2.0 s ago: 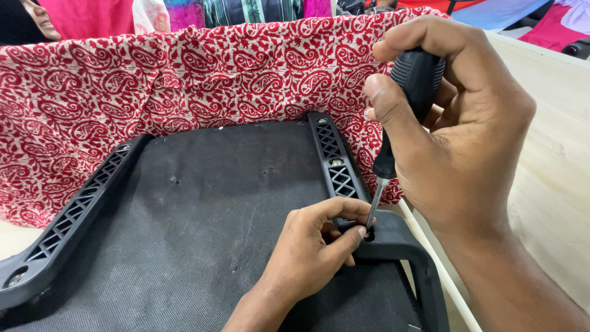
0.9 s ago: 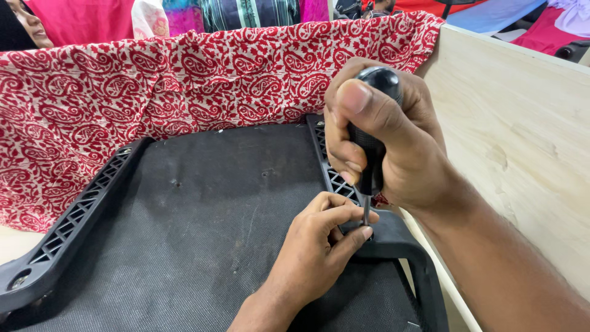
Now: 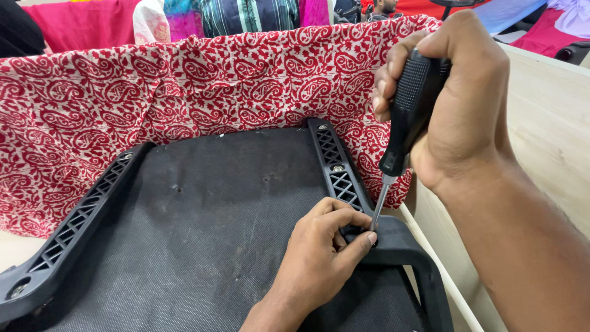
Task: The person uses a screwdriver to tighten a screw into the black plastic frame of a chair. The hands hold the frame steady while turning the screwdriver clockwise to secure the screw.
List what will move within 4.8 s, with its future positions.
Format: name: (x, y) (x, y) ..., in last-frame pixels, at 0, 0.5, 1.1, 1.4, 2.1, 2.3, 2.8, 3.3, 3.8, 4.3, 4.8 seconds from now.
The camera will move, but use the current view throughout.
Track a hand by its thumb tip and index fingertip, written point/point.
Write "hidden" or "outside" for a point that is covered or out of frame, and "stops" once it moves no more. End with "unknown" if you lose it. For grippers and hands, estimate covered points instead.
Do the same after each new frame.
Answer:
black-handled screwdriver: (406, 120) (397, 125) (397, 121) (393, 117) (406, 131) (391, 130) (416, 121) (400, 140) (407, 140) (410, 138) (410, 135)
right hand: (438, 31)/(409, 54) (408, 14)/(423, 51) (421, 15)/(416, 66) (433, 29)/(394, 50) (437, 51)/(415, 95) (421, 43)/(389, 62) (453, 25)/(420, 80) (377, 82)/(392, 73) (417, 55)/(374, 83) (474, 100)/(431, 87) (471, 58)/(433, 72)

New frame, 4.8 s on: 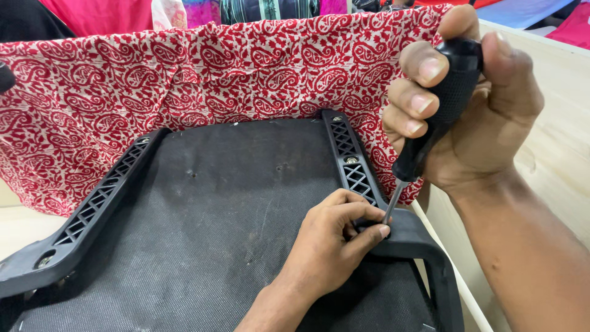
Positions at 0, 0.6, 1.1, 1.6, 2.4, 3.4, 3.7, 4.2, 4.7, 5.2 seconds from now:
black-handled screwdriver: (433, 124) (414, 120) (391, 117) (380, 126) (401, 117) (407, 115) (406, 118) (402, 115) (409, 113) (430, 116)
left hand: (387, 232)/(383, 218) (385, 232)/(380, 219) (386, 234)/(380, 221) (384, 233)/(378, 220) (382, 231)/(378, 218) (391, 224)/(387, 212) (393, 226)/(385, 213) (393, 228)/(382, 220) (390, 205)/(391, 170) (436, 169)/(418, 136)
right hand: (506, 44)/(464, 58) (462, 39)/(424, 66) (432, 14)/(380, 53) (398, 56)/(361, 52) (394, 33)/(397, 35) (435, 22)/(401, 52) (399, 25)/(401, 40) (408, 19)/(389, 31) (444, 22)/(402, 3) (468, 11)/(418, 53)

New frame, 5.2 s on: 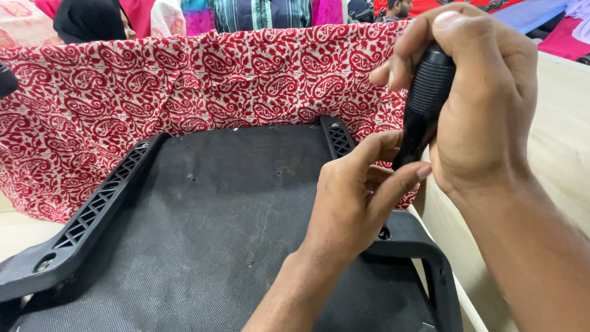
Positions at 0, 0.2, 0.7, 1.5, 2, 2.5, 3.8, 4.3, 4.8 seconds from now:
black-handled screwdriver: (419, 120) (421, 130) (404, 125) (397, 123) (387, 140) (431, 134) (401, 124) (378, 124) (384, 122)
left hand: (425, 170)/(408, 140) (433, 177)/(394, 155) (416, 159)/(425, 158) (413, 165)/(383, 163) (416, 168)/(397, 155) (395, 177)/(419, 174) (392, 228)/(374, 218) (388, 232)/(376, 225) (387, 231)/(372, 226)
right hand: (449, 25)/(406, 62) (437, 30)/(406, 98) (410, 30)/(385, 80) (412, 34)/(387, 54) (364, 17)/(381, 109) (454, 12)/(426, 80) (414, 38)/(408, 51) (382, 23)/(363, 49) (344, 68)/(361, 45)

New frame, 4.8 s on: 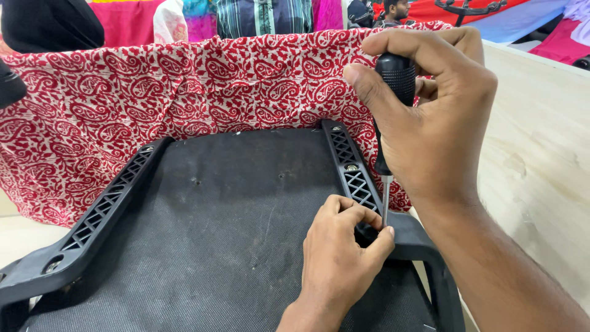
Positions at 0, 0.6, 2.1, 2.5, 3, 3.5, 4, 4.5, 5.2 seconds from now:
black-handled screwdriver: (389, 124) (394, 125) (406, 129) (422, 123) (417, 130) (420, 127) (425, 130) (409, 126) (409, 124)
left hand: (390, 232)/(376, 226) (390, 233)/(375, 228) (394, 254)/(378, 219) (395, 248)/(384, 216) (386, 232)/(384, 217) (391, 229)/(385, 217) (399, 217)/(394, 202) (405, 220)/(386, 209) (395, 233)/(390, 216)
right hand: (350, 72)/(367, 50) (407, 51)/(389, 51) (380, 68)/(394, 47) (444, 59)/(410, 59) (424, 71)/(397, 71) (405, 65)/(405, 50) (403, 69)/(399, 59) (394, 65)/(412, 35) (405, 57)/(408, 57)

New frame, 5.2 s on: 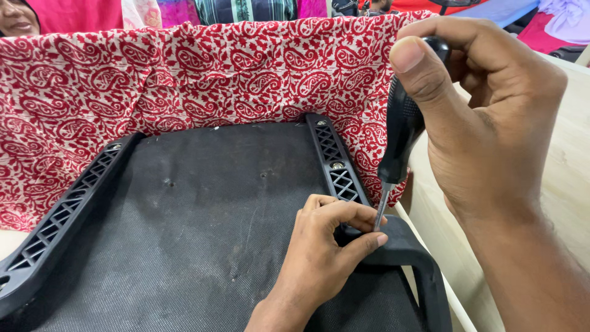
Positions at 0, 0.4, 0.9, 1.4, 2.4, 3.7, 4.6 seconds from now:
black-handled screwdriver: (403, 127) (411, 127) (412, 126) (421, 123) (417, 132) stops
left hand: (384, 240)/(379, 221) (374, 242)/(378, 222) (374, 239)/(374, 227) (377, 237)/(377, 220) (378, 241)/(367, 229) stops
right hand: (400, 50)/(403, 50) (427, 47)/(420, 33) (410, 58)/(413, 38) (456, 50)/(433, 32) (403, 70)/(422, 38) (390, 75)/(431, 27) (413, 63)/(432, 37)

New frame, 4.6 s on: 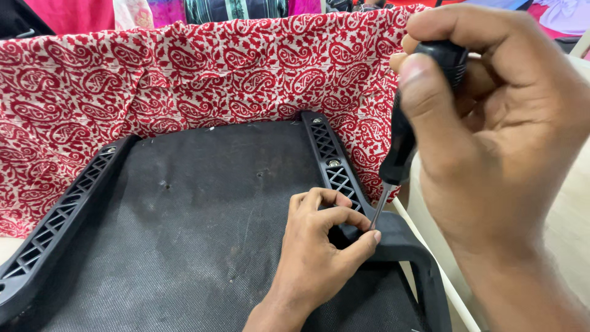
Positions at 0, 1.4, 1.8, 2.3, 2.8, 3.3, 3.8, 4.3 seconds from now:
black-handled screwdriver: (406, 131) (399, 126) (387, 133) (388, 132) (390, 126) (387, 124) (385, 132) (377, 130)
right hand: (402, 59)/(420, 32) (411, 64)/(414, 29) (368, 82)/(412, 57) (367, 68)/(402, 57) (382, 68)/(397, 58) (398, 63)/(392, 46) (403, 70)/(368, 67) (353, 80)/(366, 54)

